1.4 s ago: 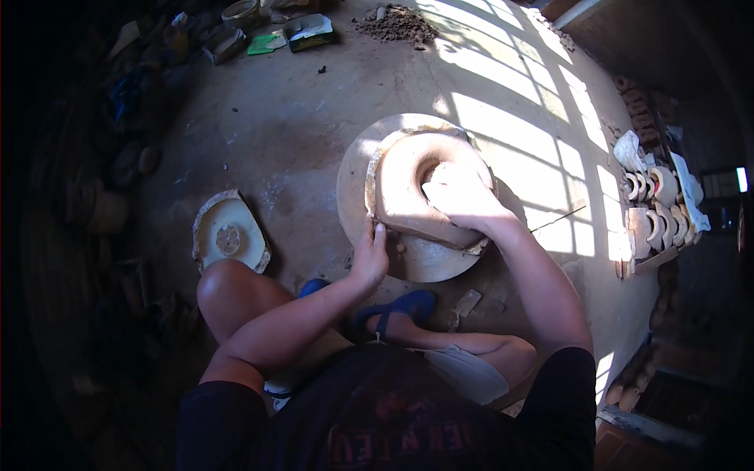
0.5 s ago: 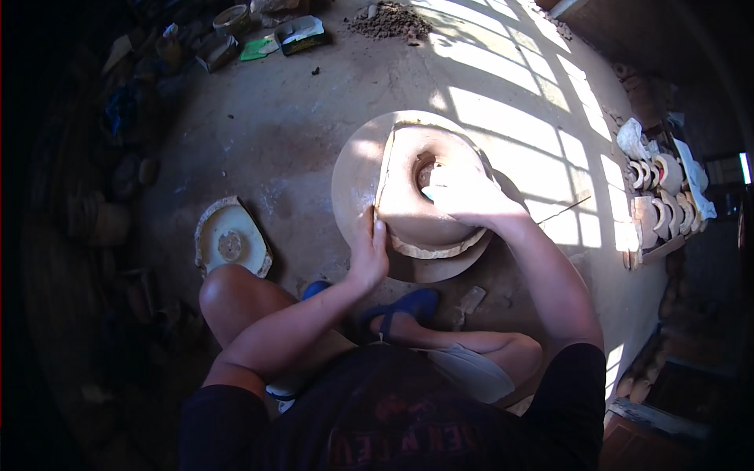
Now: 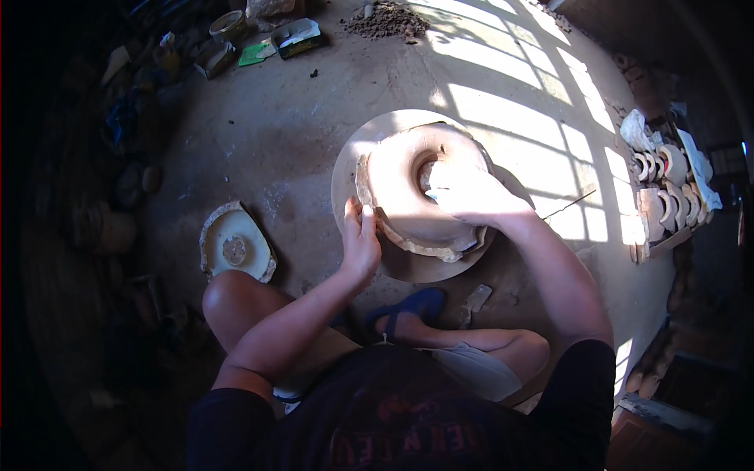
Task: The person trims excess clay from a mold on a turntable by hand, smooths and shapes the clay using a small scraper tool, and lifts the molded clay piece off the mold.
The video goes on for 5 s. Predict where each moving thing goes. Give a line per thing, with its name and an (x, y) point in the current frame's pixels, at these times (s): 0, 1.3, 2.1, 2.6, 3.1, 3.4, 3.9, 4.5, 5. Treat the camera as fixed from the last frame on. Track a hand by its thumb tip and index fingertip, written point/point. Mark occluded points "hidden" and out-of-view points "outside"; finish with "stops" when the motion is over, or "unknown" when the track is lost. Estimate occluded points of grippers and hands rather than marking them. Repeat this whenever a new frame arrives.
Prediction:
left hand: (367, 206)/(355, 195) (380, 213)/(372, 204) (378, 208)/(360, 198) (394, 235)/(373, 218) (425, 272)/(405, 244) (385, 220)/(354, 197) (380, 214)/(365, 197) (387, 222)/(376, 205) (389, 223)/(373, 206)
right hand: (442, 191)/(439, 185) (491, 190)/(493, 174) (461, 169)/(465, 163) (465, 170)/(469, 163) (468, 172)/(471, 164) (470, 172)/(474, 165) (478, 174)/(482, 167) (473, 168)/(474, 163) (469, 156)/(468, 149)

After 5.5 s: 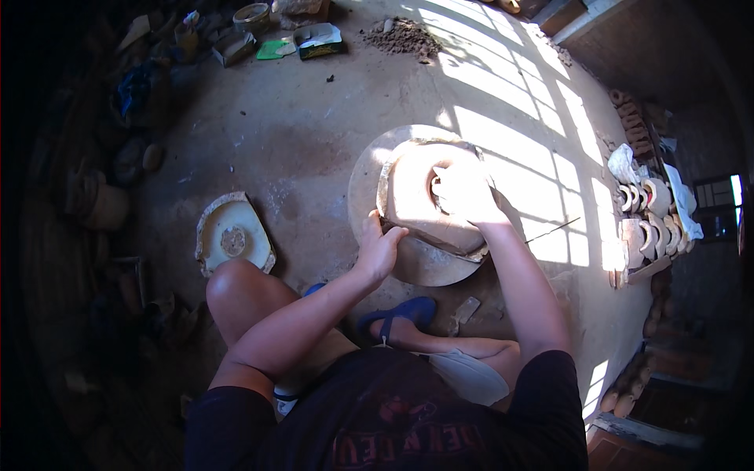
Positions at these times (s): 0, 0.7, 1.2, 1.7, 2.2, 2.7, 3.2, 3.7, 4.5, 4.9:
plaster mold with ring-shaped clay piece: (435, 199) (440, 194) (431, 186) (426, 183) (420, 193) stops
small light blue scraper: hidden (554, 276) (509, 319) (502, 292) (494, 213) (487, 227) (486, 226) (481, 234) stops
left hand: (402, 228)/(385, 212) (426, 192)/(391, 146) (417, 177)/(403, 132) (388, 135)/(356, 116) (363, 179)/(361, 172) (377, 187)/(380, 182) (376, 194)/(375, 184) (383, 201)/(381, 190) (397, 227)/(392, 211) (365, 141)/(369, 143)
right hand: (440, 179)/(438, 174) (554, 261)/(558, 254) (504, 317)/(504, 311) (506, 289)/(500, 280) (498, 222)/(493, 230) (488, 226)/(486, 241) (487, 228)/(484, 241) (483, 237)/(480, 239) stops

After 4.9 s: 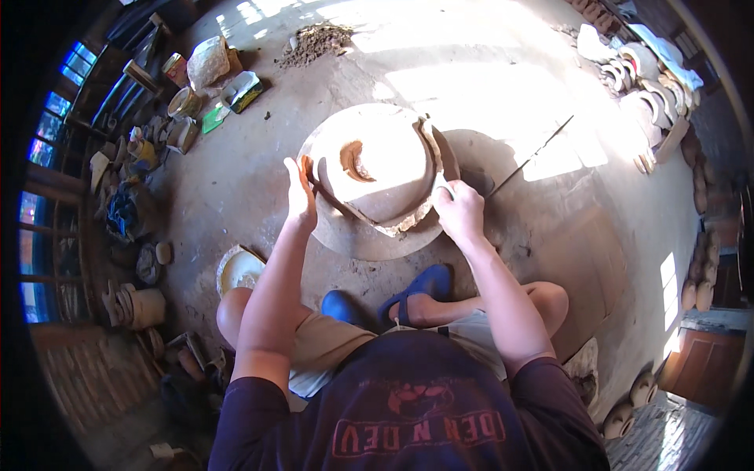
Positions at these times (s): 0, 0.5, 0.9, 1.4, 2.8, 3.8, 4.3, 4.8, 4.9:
small light blue scraper: (441, 188) (443, 186) (442, 183) (445, 185) (458, 209) (437, 210) (432, 216) (440, 211) (440, 210)
left hand: (285, 161)/(302, 157) (291, 171)/(306, 166) (289, 173)/(308, 173) (312, 189)/(317, 184) (329, 216)/(333, 214) (354, 222)/(352, 219) (335, 230)/(317, 200) (312, 209)/(302, 192) (302, 195)/(296, 182)
right hand: (443, 189)/(442, 191) (443, 188)/(442, 191) (444, 185)/(444, 187) (445, 187)/(447, 188) (462, 199)/(458, 200) (439, 203)/(436, 212) (434, 209)/(433, 216) (443, 203)/(440, 209) (443, 201)/(441, 208)

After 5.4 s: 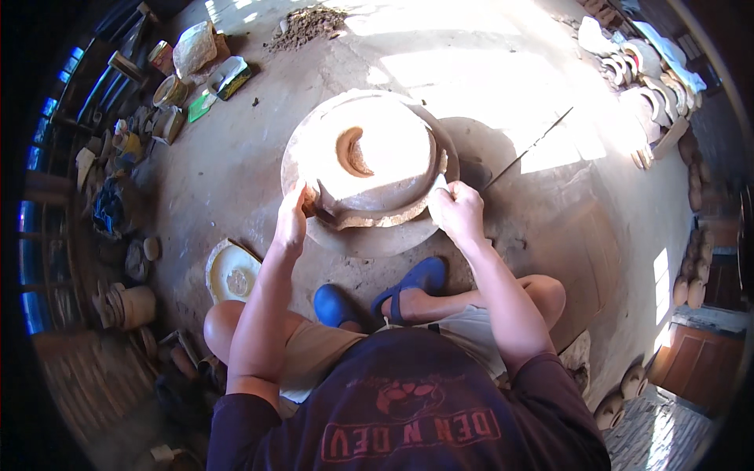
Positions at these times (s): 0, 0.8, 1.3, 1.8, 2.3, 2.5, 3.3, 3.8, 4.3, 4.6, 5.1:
small light blue scraper: (438, 197) (430, 199) (430, 199) (424, 204) (419, 215) (417, 221) (412, 231) (409, 233) (424, 238) (403, 250) (409, 233)
left hand: (299, 183)/(315, 181) (314, 195)/(324, 194) (327, 206)/(336, 208) (340, 215)/(348, 219) (345, 216)/(353, 225) (345, 217)/(353, 224) (340, 214)/(348, 221) (334, 209)/(344, 217) (343, 218)/(349, 226) (328, 209)/(333, 215) (328, 209)/(306, 194)
right hand: (439, 189)/(437, 199) (437, 192)/(434, 202) (435, 192)/(433, 202) (429, 195)/(426, 205) (421, 206)/(421, 214) (418, 211)/(418, 217) (409, 223)/(412, 227) (405, 227)/(406, 228) (415, 231)/(416, 238) (403, 235)/(401, 242) (407, 220)/(408, 230)

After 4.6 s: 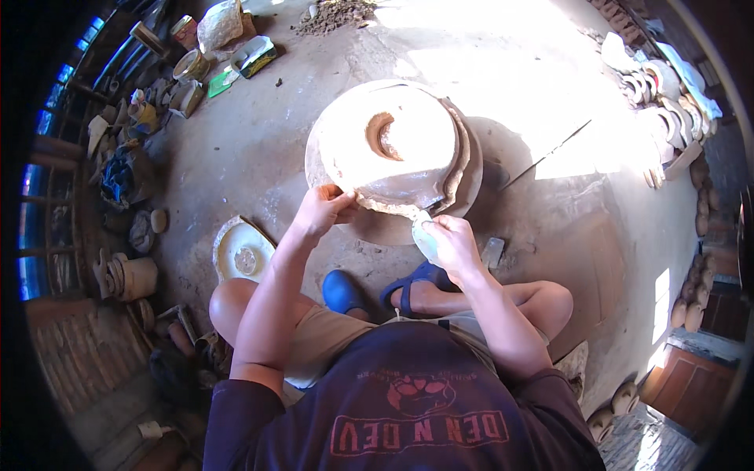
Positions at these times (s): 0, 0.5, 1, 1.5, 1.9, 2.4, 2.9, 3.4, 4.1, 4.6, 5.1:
plaster mold with ring-shaped clay piece: (392, 151) (394, 149) (399, 148) (402, 151) (405, 151) (398, 152) (403, 154) (408, 155) (389, 151) (383, 142) (347, 141)
small light blue scraper: (425, 239) (433, 223) (441, 220) (450, 217) (445, 221) (461, 211) (466, 242) stops
left hand: (352, 192)/(354, 199) (351, 192)/(329, 176) (370, 209)/(338, 199) (367, 222)/(348, 218) (382, 243)/(372, 234) (402, 239)/(393, 229) (312, 110)/(337, 122) (317, 106)/(351, 113) (334, 86)/(357, 93) (316, 113)/(321, 110) (283, 122)/(296, 123)
right hand: (425, 225)/(422, 232) (430, 210)/(430, 220) (438, 203)/(436, 215) (442, 201)/(441, 210) (442, 202)/(439, 212) (456, 193)/(453, 201) (481, 127)/(476, 129) (462, 110)/(457, 119) (443, 98)/(435, 89) (419, 76)/(412, 66) (477, 201)/(483, 204)

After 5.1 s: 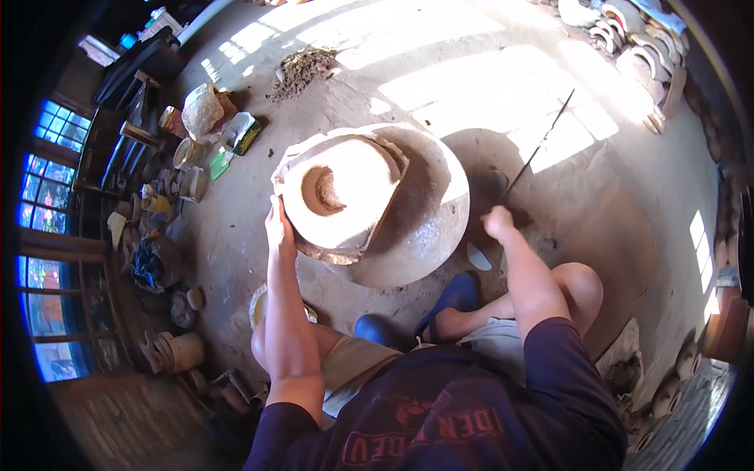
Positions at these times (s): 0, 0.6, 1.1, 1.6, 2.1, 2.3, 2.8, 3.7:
plaster mold with ring-shaped clay piece: (339, 195) (324, 202) (324, 202) (326, 202) (328, 201) (328, 200) (332, 201) (339, 200)
small light blue scraper: (478, 257) (455, 215) (423, 164) (416, 178) (407, 188) (407, 191) (403, 205) (396, 229)
left hand: (274, 197)/(288, 193) (272, 210)/(288, 208) (272, 215)/(284, 217) (274, 220)/(284, 216) (276, 220)/(286, 215) (277, 221)/(287, 216) (278, 221)/(288, 215) (280, 221)/(293, 216)
right hand: (481, 214)/(489, 215) (480, 246)/(484, 241) (418, 180)/(417, 178) (400, 194)/(406, 194) (397, 204)/(403, 205) (401, 210)/(402, 211) (400, 219)/(402, 221) (394, 237)/(390, 237)

